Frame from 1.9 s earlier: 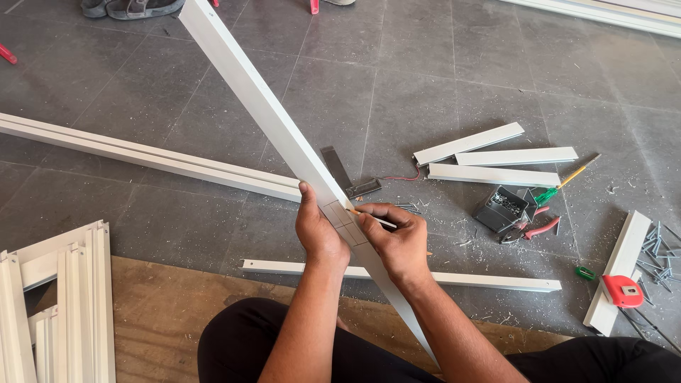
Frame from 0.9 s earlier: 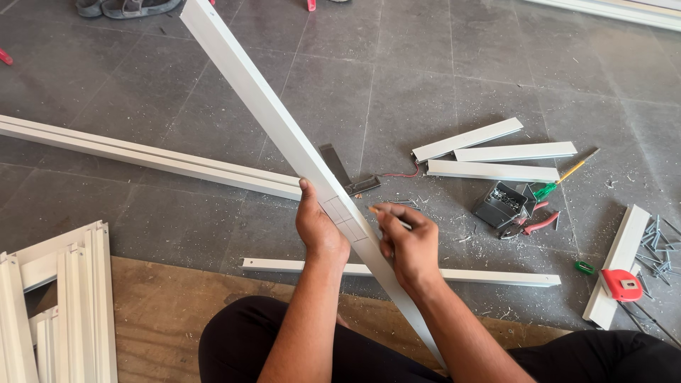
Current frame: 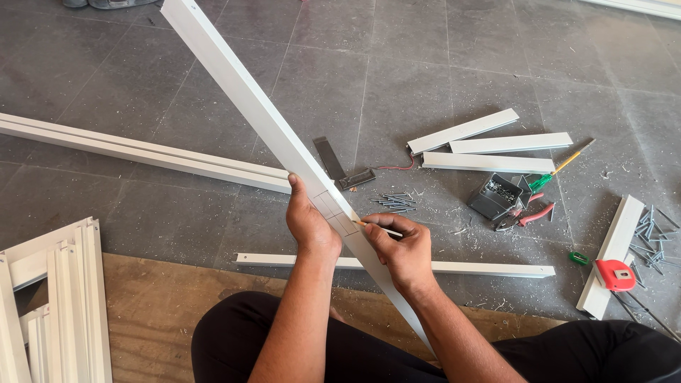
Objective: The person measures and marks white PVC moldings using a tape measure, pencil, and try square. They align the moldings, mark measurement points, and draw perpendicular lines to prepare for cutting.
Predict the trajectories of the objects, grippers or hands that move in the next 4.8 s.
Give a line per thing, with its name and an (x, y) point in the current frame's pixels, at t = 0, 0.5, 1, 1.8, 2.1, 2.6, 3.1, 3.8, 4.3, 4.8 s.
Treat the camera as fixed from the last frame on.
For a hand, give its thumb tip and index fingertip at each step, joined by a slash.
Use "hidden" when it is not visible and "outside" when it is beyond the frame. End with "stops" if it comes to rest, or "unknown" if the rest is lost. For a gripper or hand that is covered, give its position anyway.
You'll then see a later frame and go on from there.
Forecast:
white PVC molding with pencil marks: (330, 210) (330, 209) (330, 209) (331, 208) (331, 208) (322, 205) (295, 187) (406, 242) (400, 248) (398, 251)
short pencil: (380, 229) (380, 229) (379, 229) (381, 226) (381, 225) (390, 248) (403, 237) hidden hidden hidden
left hand: (289, 179)/(314, 171) (290, 180)/(316, 171) (290, 180)/(315, 171) (289, 180)/(315, 170) (289, 181)/(314, 170) (276, 180)/(301, 168) (254, 181)/(266, 173) (294, 222)/(263, 238) (295, 228)/(254, 239) (356, 247)/(339, 217)
right hand: (367, 228)/(364, 224) (369, 227)/(365, 223) (368, 228)/(365, 223) (372, 224)/(368, 220) (371, 223)/(366, 218) (396, 250)/(380, 238) (400, 250)/(404, 229) (496, 254)/(491, 238) (481, 257)/(475, 243) (478, 259)/(472, 245)

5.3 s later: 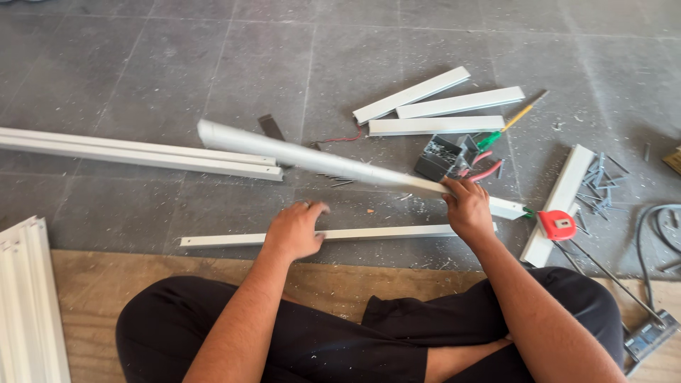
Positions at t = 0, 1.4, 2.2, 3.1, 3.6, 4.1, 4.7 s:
white PVC molding with pencil marks: (367, 172) (329, 75) (290, 135) outside outside hidden hidden
white PVC molding with pencil marks: (338, 234) (292, 111) (281, 142) outside outside hidden hidden
long white PVC molding: (75, 139) (75, 139) (75, 139) (75, 139) (75, 139) (75, 139) (59, 125)
left hand: (320, 238)/(323, 214) (320, 149)/(310, 136) (303, 151)/(286, 145) (373, 189)/(356, 165) (319, 192)/(308, 176) (268, 189)/(254, 181) (231, 166)/(213, 166)
right hand: (445, 195)/(443, 181) (360, 193)/(359, 180) (346, 226)/(357, 195) outside outside (665, 295)/(661, 274) (268, 174)/(271, 136)

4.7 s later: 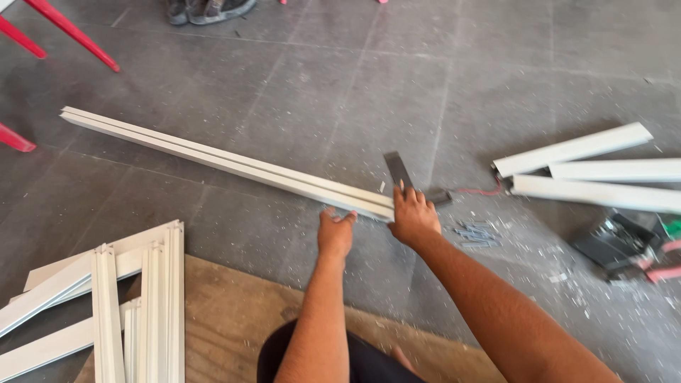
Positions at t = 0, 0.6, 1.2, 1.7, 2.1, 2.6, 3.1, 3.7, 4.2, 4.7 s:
long white PVC molding: (213, 154) (239, 190) (504, 117) outside (616, 303) (376, 246) (378, 262) (371, 253) stops
long white PVC molding: (210, 163) (231, 198) (450, 107) outside (586, 305) (366, 251) (366, 269) (361, 264) (364, 278) (366, 266)
left hand: (353, 213)/(332, 208) (318, 216)/(313, 216) (452, 242)/(455, 217) (451, 297)/(470, 267) (439, 278)/(461, 254) (398, 264)/(410, 245) (407, 279)/(403, 255) (413, 256)/(406, 251) (439, 303)/(433, 248) (436, 293)/(439, 254)
right hand: (390, 228)/(398, 190) (410, 303)/(413, 263) outside outside outside (549, 317)/(541, 319) (546, 323)/(545, 296) (553, 327)/(545, 305) (533, 321)/(540, 307) outside

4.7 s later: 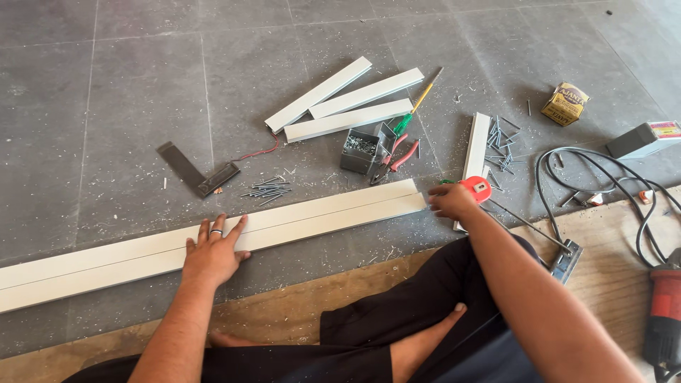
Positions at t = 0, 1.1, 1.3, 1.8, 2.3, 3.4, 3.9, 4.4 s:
left hand: (252, 254)/(245, 217) (238, 254)/(246, 217) stops
right hand: (432, 198)/(430, 192) (417, 186)/(420, 185) (428, 184)/(424, 180) (426, 181)/(422, 178) (427, 180)/(423, 180) (420, 180)/(419, 177) (425, 179)/(422, 175) (419, 183)/(418, 179)

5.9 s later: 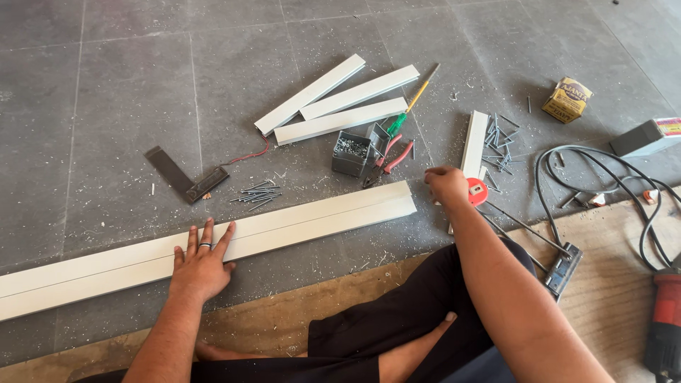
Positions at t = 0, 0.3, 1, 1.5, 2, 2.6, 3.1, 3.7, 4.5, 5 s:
long white PVC molding: (168, 246) (165, 249) (164, 251) (163, 253) (161, 254) (161, 254) (130, 250) stops
long white PVC molding: (170, 267) (167, 271) (166, 272) (165, 273) (162, 274) (163, 275) (133, 270) stops
red tape measure: (476, 191) (476, 191) (476, 191) (476, 191) (476, 191) (476, 191) (465, 197) (451, 187) (253, 324) (359, 258)
left hand: (232, 264)/(233, 225) (238, 264)/(228, 227) (235, 262)/(226, 231) (235, 264)/(227, 232) (236, 264)/(231, 235) (236, 264)/(231, 236) (238, 267)/(227, 233) (244, 243)/(224, 224) (302, 279)/(292, 270) (76, 249)/(54, 241)
right hand: (430, 179)/(427, 175) (411, 204)/(409, 199) (408, 208)/(407, 199) (409, 209)/(407, 200) (406, 208)/(406, 200) (406, 209)/(405, 200) (446, 178)/(447, 173) (433, 186)/(449, 181) (308, 290)/(293, 267) (401, 231)/(390, 213)

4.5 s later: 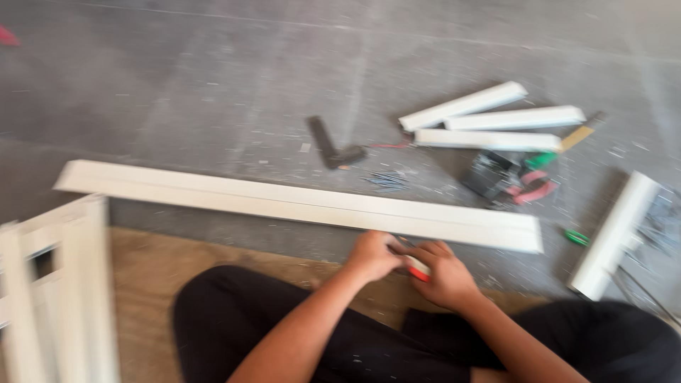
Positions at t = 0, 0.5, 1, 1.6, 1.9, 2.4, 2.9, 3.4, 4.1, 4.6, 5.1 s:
short pencil: hidden (520, 223) (410, 214) (532, 228) (505, 221) (500, 222) (493, 222) (494, 216) hidden hidden hidden
red tape measure: (417, 269) (536, 243) (418, 228) (547, 242) (520, 234) (514, 233) (507, 231) (508, 226) (572, 221) (570, 220) (567, 220)
left hand: (409, 264)/(401, 253) (248, 178)/(235, 169) (316, 204)/(319, 209) (200, 190)/(205, 189) (204, 191)/(207, 193) (211, 196)/(202, 201) (293, 204)/(258, 189) (291, 208)/(248, 184) (286, 211)/(241, 184) stops
right hand: (414, 276)/(406, 250) (522, 253)/(514, 231) (410, 239)/(411, 222) (528, 250)/(527, 229) (512, 247)/(509, 230) (507, 247)/(505, 231) (498, 245)/(496, 228) (488, 235)/(492, 226) (551, 228)/(554, 221) (548, 225)/(553, 220) (544, 224)/(551, 220)

